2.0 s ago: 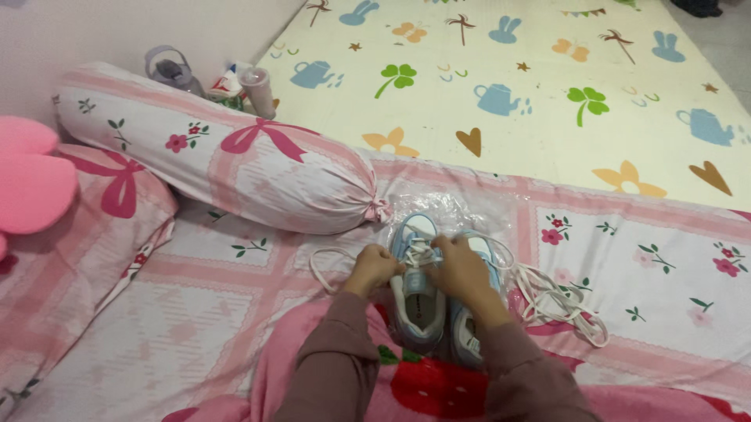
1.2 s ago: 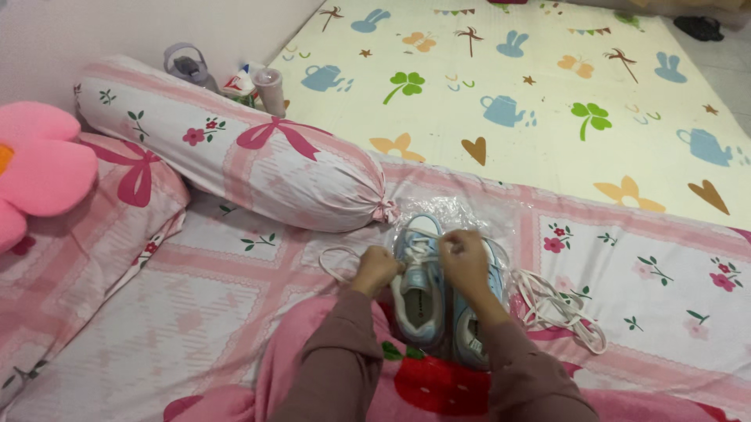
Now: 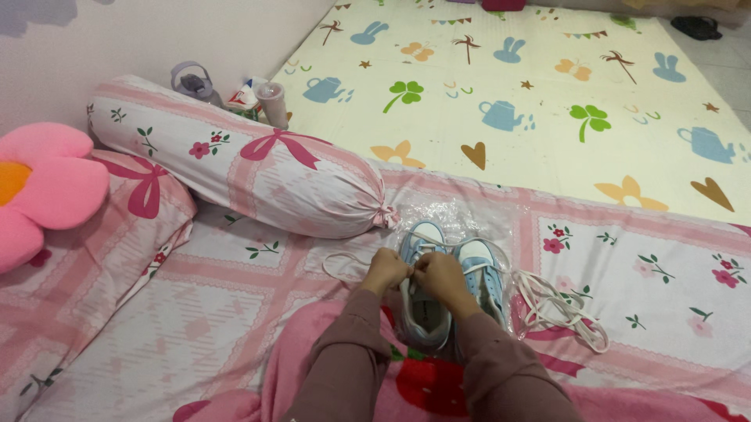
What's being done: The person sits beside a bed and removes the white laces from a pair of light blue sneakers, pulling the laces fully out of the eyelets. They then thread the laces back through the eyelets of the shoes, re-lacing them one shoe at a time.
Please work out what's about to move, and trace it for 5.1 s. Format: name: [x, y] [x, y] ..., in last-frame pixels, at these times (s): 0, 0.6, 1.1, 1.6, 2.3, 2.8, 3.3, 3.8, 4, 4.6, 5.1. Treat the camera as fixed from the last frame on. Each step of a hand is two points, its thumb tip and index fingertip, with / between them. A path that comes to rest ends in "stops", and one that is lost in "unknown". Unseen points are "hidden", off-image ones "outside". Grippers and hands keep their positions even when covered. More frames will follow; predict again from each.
white shoelace: [413, 270] [416, 261] [426, 259] [454, 260] [494, 245] [434, 262] [431, 263] [387, 242] [422, 255] [415, 258] [490, 225]
left hand: [413, 269]/[406, 268] [410, 267]/[404, 268] [415, 268]/[406, 269] [415, 269]/[407, 270] [415, 272]/[405, 270] [410, 268]/[421, 255] [414, 257]/[409, 255] [307, 139]/[282, 142] [423, 260]/[409, 241] [413, 279]/[416, 263] [413, 275]/[416, 265]
right hand: [411, 271]/[415, 267] [425, 265]/[425, 257] [434, 259]/[438, 252] [490, 230]/[495, 230] [539, 181]/[549, 189] [444, 273]/[461, 264] [455, 276]/[463, 269] [446, 276]/[455, 261] [428, 271]/[439, 257] [427, 271]/[428, 266] [588, 148]/[576, 177]

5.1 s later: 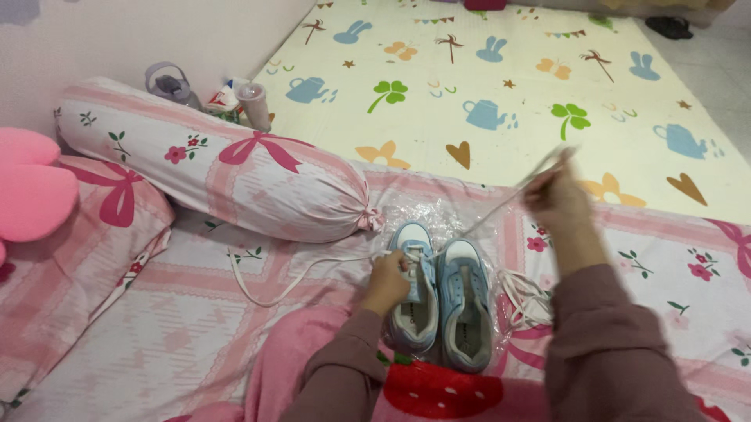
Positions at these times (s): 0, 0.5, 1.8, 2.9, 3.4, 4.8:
white shoelace: [475, 225] [411, 260] [369, 231] [370, 265] [338, 263] [447, 240]
left hand: [399, 277]/[403, 266] [395, 264]/[392, 252] [331, 193]/[339, 197] [409, 252]/[410, 245] [280, 204]/[266, 190] [407, 260]/[399, 256]
right hand: [568, 148]/[557, 176] [418, 268]/[427, 252] [422, 266]/[435, 275] [426, 268]/[437, 270] [420, 267]/[431, 263] [498, 209]/[494, 203]

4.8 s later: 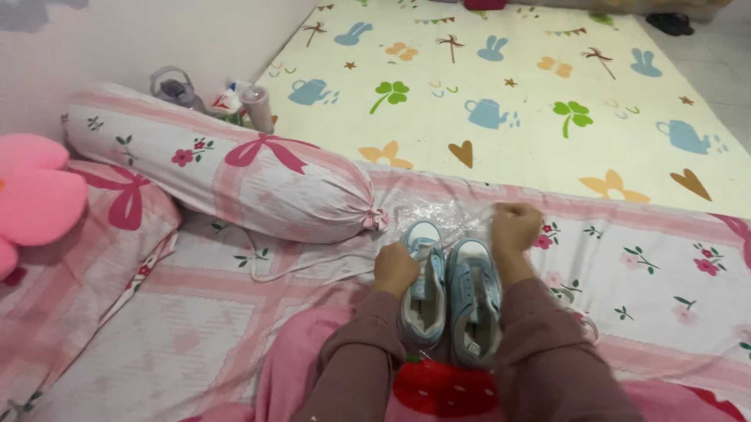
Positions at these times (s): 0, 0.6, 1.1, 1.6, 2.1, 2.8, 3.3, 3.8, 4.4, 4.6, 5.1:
white shoelace: [452, 239] [361, 275] [450, 260] [443, 267] [352, 269] [466, 146] [484, 87] [315, 261] [349, 267] stops
white shoelace: [575, 314] [575, 314] [575, 314] [575, 314] [575, 314] [575, 314] [575, 314] [517, 289] [649, 189] outside [508, 179]
left hand: [412, 260]/[404, 256] [406, 255]/[401, 258] [409, 260]/[405, 261] [411, 260]/[406, 264] [416, 272]/[407, 274] [432, 163]/[430, 183] [456, 74]/[468, 55] [375, 252]/[374, 240] [508, 205]/[503, 211] [354, 113]/[347, 124] [485, 155]/[491, 180]
right hand: [503, 208]/[499, 201] [413, 256]/[413, 251] [511, 235]/[517, 221] [477, 243]/[483, 238] [422, 244]/[429, 242] [557, 41]/[562, 40] [438, 182]/[432, 188] [518, 292]/[528, 282] [687, 187]/[694, 210] outside [518, 136]/[510, 131]

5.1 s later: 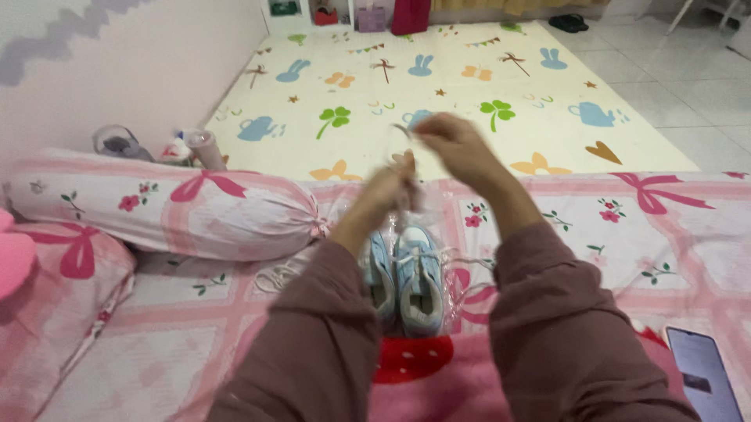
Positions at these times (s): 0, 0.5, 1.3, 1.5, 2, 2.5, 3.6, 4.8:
white shoelace: [406, 170] [394, 254] [407, 233] [416, 236] [420, 226] [410, 211] [420, 258] [419, 255]
light blue sneaker: [419, 281] [419, 281] [419, 281] [419, 281] [419, 281] [419, 281] [414, 301] [414, 300]
left hand: [406, 158]/[417, 179] [297, 197]/[288, 197] [411, 201]/[423, 215] [423, 203]/[440, 226] [427, 266]/[413, 250] [394, 224]/[382, 224] [427, 288]/[414, 279] [423, 291]/[406, 278]
right hand: [420, 136]/[414, 133] [472, 298]/[473, 293] [413, 221]/[417, 223] [416, 231]/[416, 233] [440, 214]/[437, 220] [440, 210]/[439, 223] [427, 266]/[428, 269] [420, 271]/[428, 270]

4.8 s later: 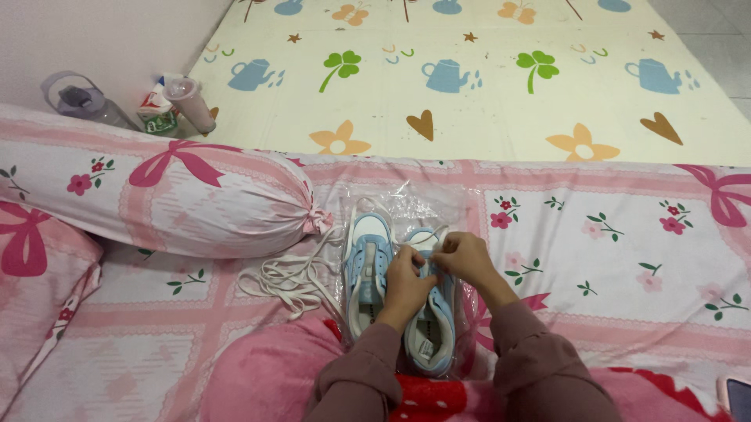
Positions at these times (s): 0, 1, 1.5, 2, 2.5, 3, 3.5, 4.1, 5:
white shoelace: [437, 243] [431, 243] [434, 216] [502, 217] [408, 238] [435, 241] [397, 172] [427, 229] [417, 225]
left hand: [437, 280]/[418, 264] [434, 257]/[427, 255] [417, 190]/[430, 193] [417, 237]/[394, 210] [398, 232]/[395, 231] [257, 175]/[278, 158] [357, 84]/[363, 65] [424, 259]/[428, 263] [432, 247]/[437, 249]
right hand: [434, 256]/[444, 255] [434, 265]/[435, 245] [411, 265]/[421, 228] [541, 117]/[526, 159] [404, 245]/[405, 234] [474, 208]/[478, 195] [454, 259]/[457, 296] [431, 228]/[428, 227] [411, 227]/[414, 241]

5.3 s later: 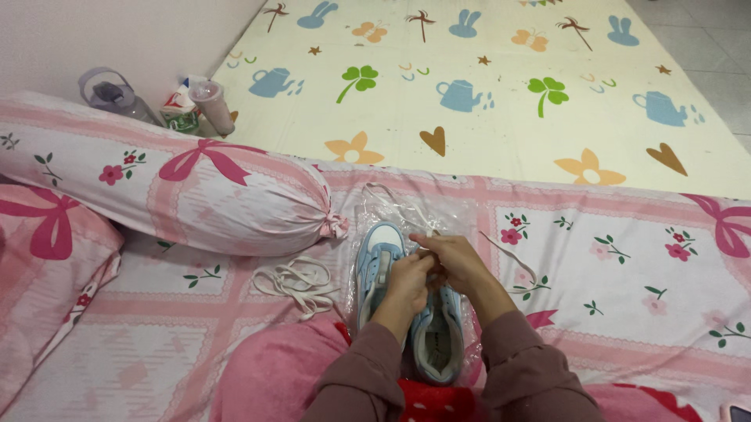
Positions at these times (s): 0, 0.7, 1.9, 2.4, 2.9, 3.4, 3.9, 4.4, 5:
white shoelace: [427, 237] [422, 251] [425, 240] [424, 226] [420, 242] [421, 217] [421, 229] [422, 240] [425, 245]
light blue sneaker: [437, 313] [435, 313] [442, 305] [440, 295] [436, 306] stops
left hand: [434, 257]/[440, 254] [430, 258]/[416, 260] [434, 295]/[427, 282] [433, 279]/[423, 271] [429, 262]/[426, 257] [406, 208]/[406, 209] [431, 251]/[415, 238] [433, 286]/[419, 292] [434, 279]/[423, 281]
right hand: [423, 241]/[415, 243] [429, 259]/[428, 257] [429, 256]/[435, 260] [429, 248]/[429, 239] [425, 257]/[425, 247] [443, 209]/[443, 206] [431, 230]/[432, 230] [421, 256]/[424, 255] [426, 260]/[432, 257]

